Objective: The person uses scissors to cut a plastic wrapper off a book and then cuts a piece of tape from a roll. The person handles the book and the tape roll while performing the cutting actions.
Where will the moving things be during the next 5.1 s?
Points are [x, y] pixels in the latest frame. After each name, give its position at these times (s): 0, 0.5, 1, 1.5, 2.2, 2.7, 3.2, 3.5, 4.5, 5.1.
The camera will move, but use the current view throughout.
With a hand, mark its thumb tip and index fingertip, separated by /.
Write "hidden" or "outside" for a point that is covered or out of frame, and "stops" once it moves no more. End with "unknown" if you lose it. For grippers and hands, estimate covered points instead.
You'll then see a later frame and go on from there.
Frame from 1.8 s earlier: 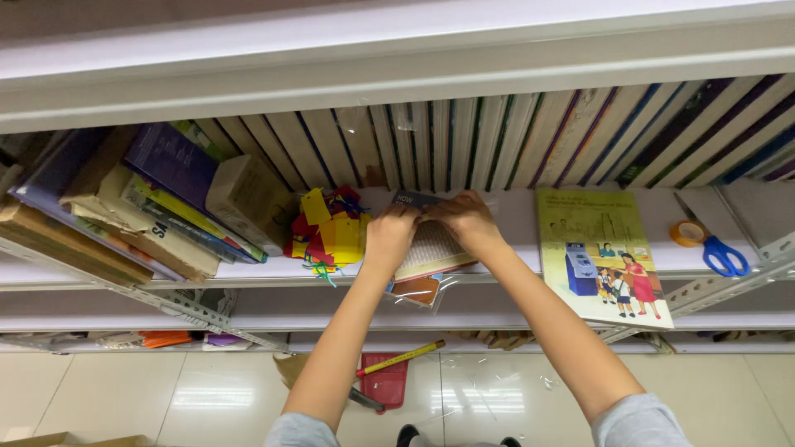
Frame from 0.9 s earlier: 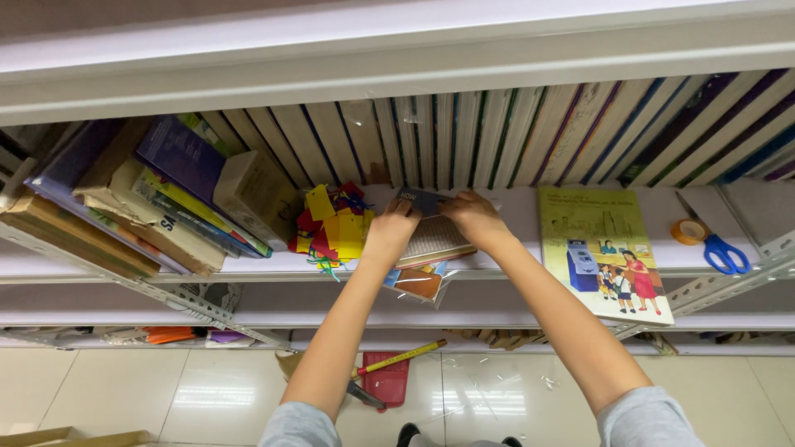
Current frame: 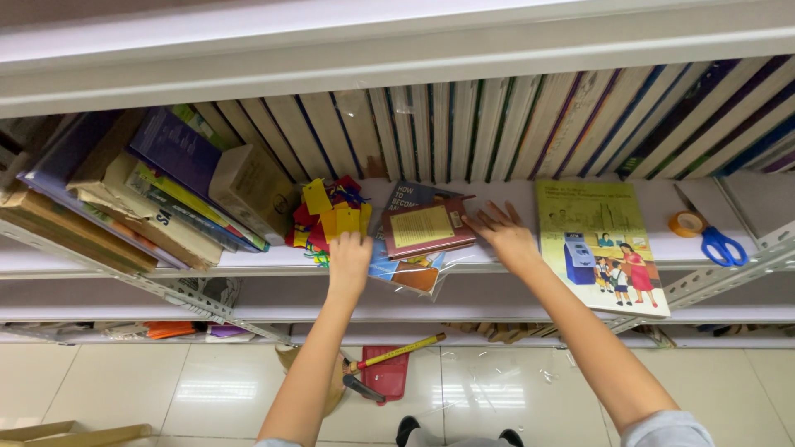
small red book with yellow label in clear plastic wrap: [427, 228] [430, 225] [439, 235] [443, 237] [444, 240] [438, 234] stops
piece of clear tape: hidden hidden hidden hidden hidden hidden hidden hidden outside [784, 87]
left hand: [364, 251]/[365, 244] [423, 255]/[427, 232] [431, 261]/[436, 236] [428, 260]/[441, 236] [433, 235]/[432, 219] [430, 243]/[429, 225] [458, 296]/[438, 260] [449, 287]/[432, 252] [427, 264]/[427, 246] [427, 262]/[425, 244]
right hand: [495, 234]/[466, 216] [457, 275]/[442, 255] [458, 285]/[447, 269] [460, 287]/[452, 272] [455, 261]/[452, 256] [449, 253]/[449, 249] [446, 254]/[447, 253] [465, 253]/[454, 249] [626, 214]/[637, 200] outside

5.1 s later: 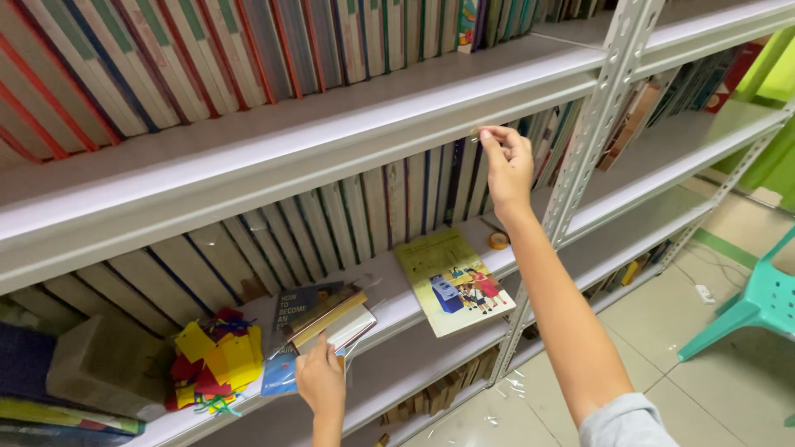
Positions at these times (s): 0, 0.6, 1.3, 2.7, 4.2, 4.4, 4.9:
piece of clear tape: [477, 137] [472, 152] [475, 149] [343, 333] hidden hidden hidden
left hand: [333, 348]/[324, 331] [328, 350]/[319, 330] [326, 349]/[321, 325] [338, 334]/[320, 316] [325, 344]/[320, 323] [325, 347]/[319, 322] [331, 339]/[323, 336]
right hand: [487, 134]/[485, 131] [486, 158]/[479, 152] [482, 168]/[480, 163] [344, 331]/[346, 330] [342, 340]/[352, 327] [346, 334]/[358, 306] [342, 332]/[359, 316]

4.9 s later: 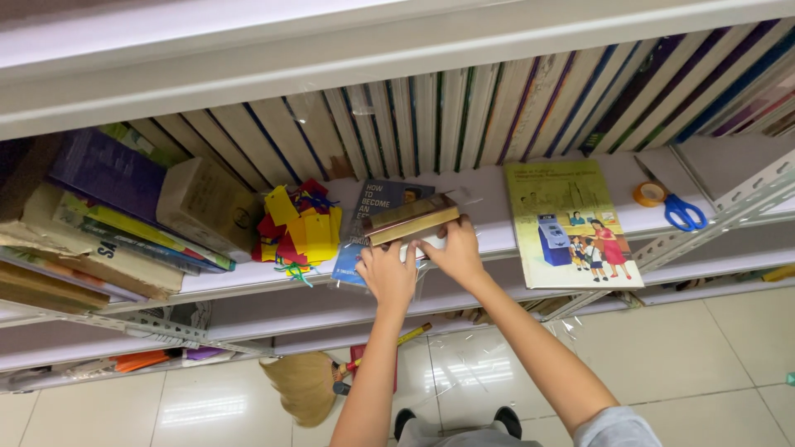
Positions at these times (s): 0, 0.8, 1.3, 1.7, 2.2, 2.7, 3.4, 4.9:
small red book with yellow label in clear plastic wrap: [412, 223] [418, 233] [418, 233] [419, 237] [421, 243] [453, 231] [444, 265] [619, 257]
left hand: [408, 248]/[401, 241] [357, 268]/[354, 245] [424, 261]/[411, 228] [436, 264]/[425, 230] [443, 272]/[430, 226] [450, 247]/[441, 222] [413, 258]/[423, 248] [603, 254]/[598, 248]
right hand: [420, 243]/[442, 233] [466, 231]/[477, 225] [449, 241]/[437, 266] [460, 249]/[447, 267] [482, 284]/[473, 296] [485, 287]/[473, 288] [470, 250]/[472, 258] [667, 218]/[676, 218]

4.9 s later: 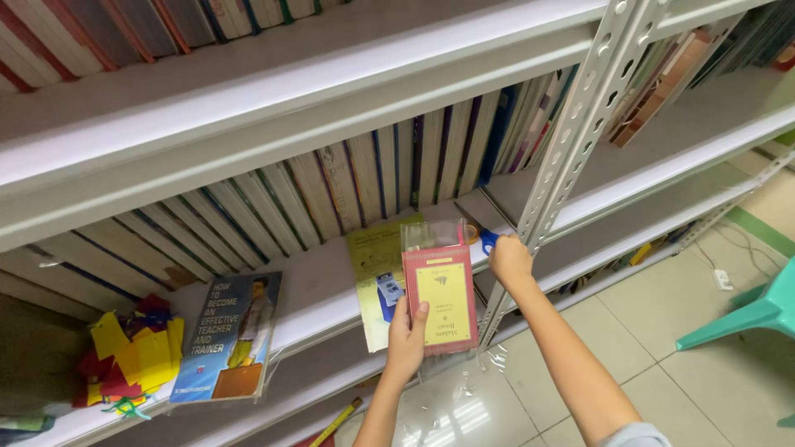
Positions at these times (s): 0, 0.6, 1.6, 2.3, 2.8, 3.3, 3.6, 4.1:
small red book with yellow label in clear plastic wrap: [441, 300] [419, 302] [265, 365] [119, 429] [98, 426] [212, 388] [193, 381] [168, 379]
blue-handled scissors: [486, 236] [501, 248] [372, 324] [299, 421] outside [308, 372] [312, 385] outside
left hand: [423, 303]/[426, 296] [409, 311]/[390, 288] [258, 387]/[235, 366] [165, 432]/[150, 409] [142, 428]/[132, 403] [212, 415]/[206, 387] [186, 406]/[172, 378] [155, 400]/[157, 372]
right hand: [495, 247]/[502, 245] [509, 263]/[525, 270] [343, 368]/[352, 351] [300, 441]/[309, 445] outside [284, 408]/[301, 395] [317, 407]/[319, 421] outside

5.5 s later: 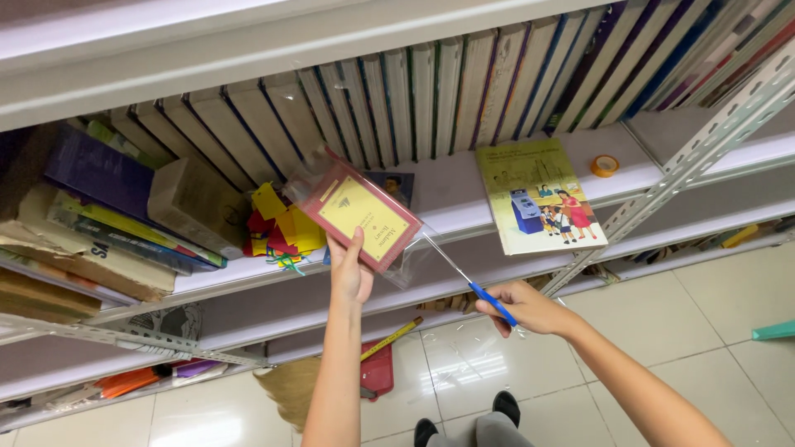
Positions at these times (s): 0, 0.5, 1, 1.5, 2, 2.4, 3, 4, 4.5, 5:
small red book with yellow label in clear plastic wrap: [361, 215] [363, 216] [364, 216] [357, 214] [358, 213] [362, 213] [366, 210] [378, 234] [388, 230] [391, 227]
blue-handled scissors: [476, 288] [478, 284] [479, 284] [483, 294] [481, 278] [476, 275] [480, 273] [462, 265] [465, 256] [463, 250]
left hand: [357, 232]/[338, 211] [359, 231]/[341, 210] [359, 231]/[341, 210] [353, 229]/[337, 210] [353, 228]/[341, 208] [354, 228]/[344, 208] [359, 226]/[349, 207] [396, 243]/[393, 223] [404, 240]/[400, 220] [409, 236]/[407, 218]
right hand: [480, 306]/[499, 322] [482, 301]/[499, 317] [482, 303]/[504, 316] [488, 313]/[512, 325] [482, 302]/[505, 311] [479, 298]/[502, 308] [481, 297]/[505, 307] [458, 286]/[468, 299] [462, 279]/[475, 291] [456, 274]/[477, 282]

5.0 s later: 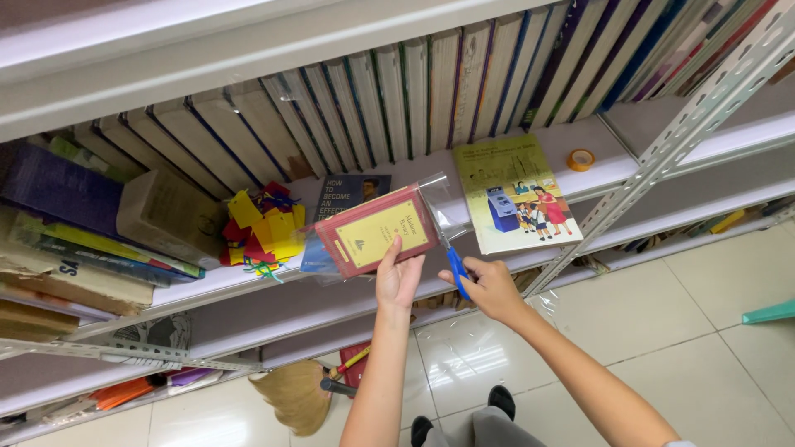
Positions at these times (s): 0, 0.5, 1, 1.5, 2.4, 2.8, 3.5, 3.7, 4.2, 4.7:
small red book with yellow label in clear plastic wrap: [378, 231] [370, 230] [377, 228] [375, 229] [375, 237] [392, 259] [396, 241] [369, 238] [337, 222] [348, 219]
blue-handled scissors: [451, 252] [463, 261] [469, 266] [470, 270] [478, 272] [489, 244] [486, 230] [480, 231] [450, 291] [452, 268]
left hand: [397, 240]/[394, 221] [393, 241]/[387, 220] [392, 245]/[377, 222] [387, 243]/[369, 229] [375, 242]/[368, 228] [384, 260]/[385, 247] [407, 276]/[402, 253] [384, 255]/[372, 243] [355, 236]/[339, 223] [364, 233]/[348, 220]
right hand: [444, 276]/[466, 284] [463, 279]/[475, 300] [471, 284]/[487, 309] [471, 290]/[493, 314] [483, 289]/[491, 315] [475, 248]/[460, 271] [451, 249]/[456, 243] [456, 250]/[455, 253] [451, 317]/[460, 315] [452, 296]/[469, 293]

